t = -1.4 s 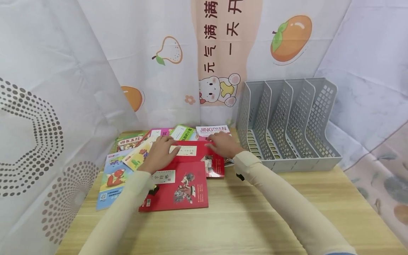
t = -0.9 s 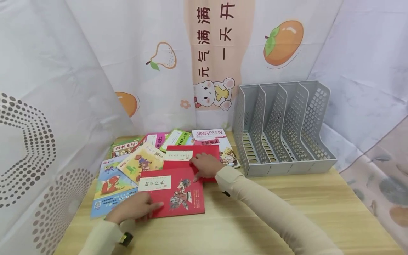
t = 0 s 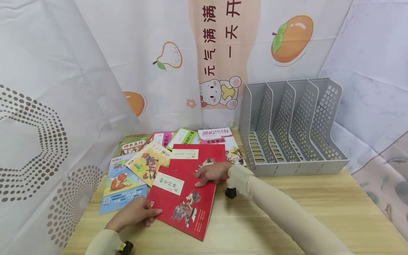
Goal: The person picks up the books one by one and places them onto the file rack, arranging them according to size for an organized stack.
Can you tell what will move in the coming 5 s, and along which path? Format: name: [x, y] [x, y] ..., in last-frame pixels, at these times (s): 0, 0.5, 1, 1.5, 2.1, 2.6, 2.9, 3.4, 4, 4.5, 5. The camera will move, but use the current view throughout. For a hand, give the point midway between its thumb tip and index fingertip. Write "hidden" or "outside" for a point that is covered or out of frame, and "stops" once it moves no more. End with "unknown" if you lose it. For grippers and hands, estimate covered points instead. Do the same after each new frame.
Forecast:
red book with cream title strip: [180, 201] [177, 169] [185, 168] [193, 161] [222, 139] [249, 126] [264, 121] [284, 117] [296, 116] [312, 116] [326, 114]
left hand: [160, 218] [179, 205] [178, 198] [178, 198] [200, 188] [230, 182] [247, 177] [262, 164] stops
right hand: [198, 186] [199, 168] [204, 180] [215, 179] [234, 157] [255, 150] [266, 147] [283, 146] [294, 143] [309, 144] [321, 143]

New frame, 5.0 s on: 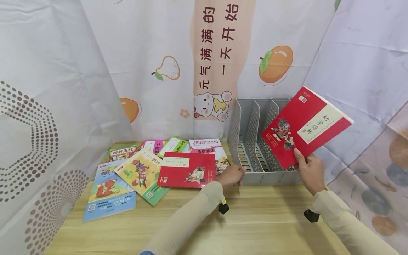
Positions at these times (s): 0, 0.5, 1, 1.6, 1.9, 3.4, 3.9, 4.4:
red book with cream title strip: [305, 128] [313, 130] [331, 129] [337, 130] [334, 130] [312, 134] hidden hidden
right hand: [301, 153] [311, 157] [327, 156] [337, 157] [336, 156] [319, 153] unknown

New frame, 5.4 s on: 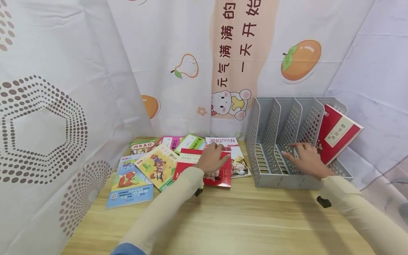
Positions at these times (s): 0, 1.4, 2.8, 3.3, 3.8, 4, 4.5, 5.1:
red book with cream title strip: [199, 166] [199, 166] [202, 163] [204, 162] [203, 160] [204, 164] [211, 164] [224, 146]
left hand: [230, 153] [189, 163] [185, 163] [200, 166] [196, 162] [194, 163] [198, 164] [209, 172]
right hand: [292, 150] [236, 159] [221, 176] [222, 179] [227, 165] [227, 171] [230, 175] [241, 164]

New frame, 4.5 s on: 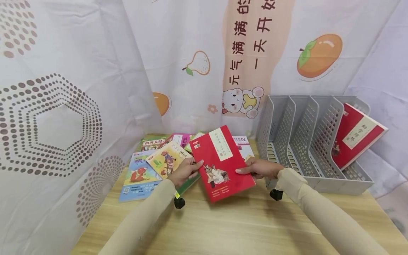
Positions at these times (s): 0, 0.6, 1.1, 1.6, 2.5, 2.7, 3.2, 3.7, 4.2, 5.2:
red book with cream title strip: [222, 163] [235, 145] [250, 134] [269, 128] [296, 126] [304, 126] [327, 128] [348, 129] [370, 132] [381, 140]
left hand: [208, 163] [219, 171] [232, 173] [253, 176] [278, 179] stops
right hand: [241, 174] [253, 164] [266, 155] [283, 150] [305, 150] [311, 150] [331, 152] [351, 159] [370, 163] [387, 172]

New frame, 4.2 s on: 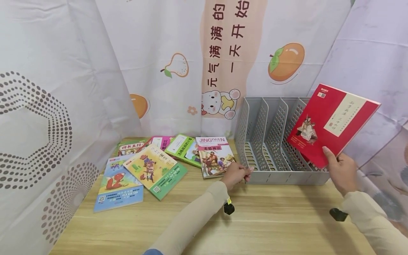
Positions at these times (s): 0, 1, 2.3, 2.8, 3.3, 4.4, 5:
red book with cream title strip: [331, 127] [339, 133] [319, 134] [323, 133] [319, 133] stops
left hand: [257, 173] [257, 174] [258, 175] [258, 175] [258, 174] [217, 160] [202, 162]
right hand: [332, 154] [345, 161] [327, 155] [329, 150] [319, 152] [276, 145] [248, 147]

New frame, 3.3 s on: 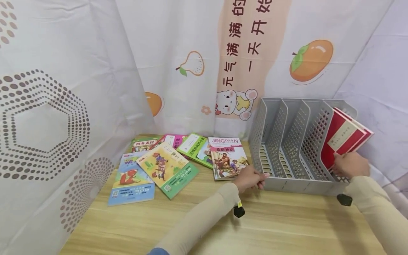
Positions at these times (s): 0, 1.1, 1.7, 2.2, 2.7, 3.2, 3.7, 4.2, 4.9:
white and pink JINGDIAN book: [229, 157] [229, 157] [229, 157] [229, 157] [229, 157] [228, 158] [223, 159] [225, 146] [233, 142]
left hand: [272, 181] [229, 163] [214, 164] [208, 165] [214, 171] [223, 175] [212, 168] [208, 160] [213, 164]
right hand: [342, 161] [293, 151] [262, 152] [240, 162] [238, 165] [240, 164] [241, 163] [243, 163] [251, 164]

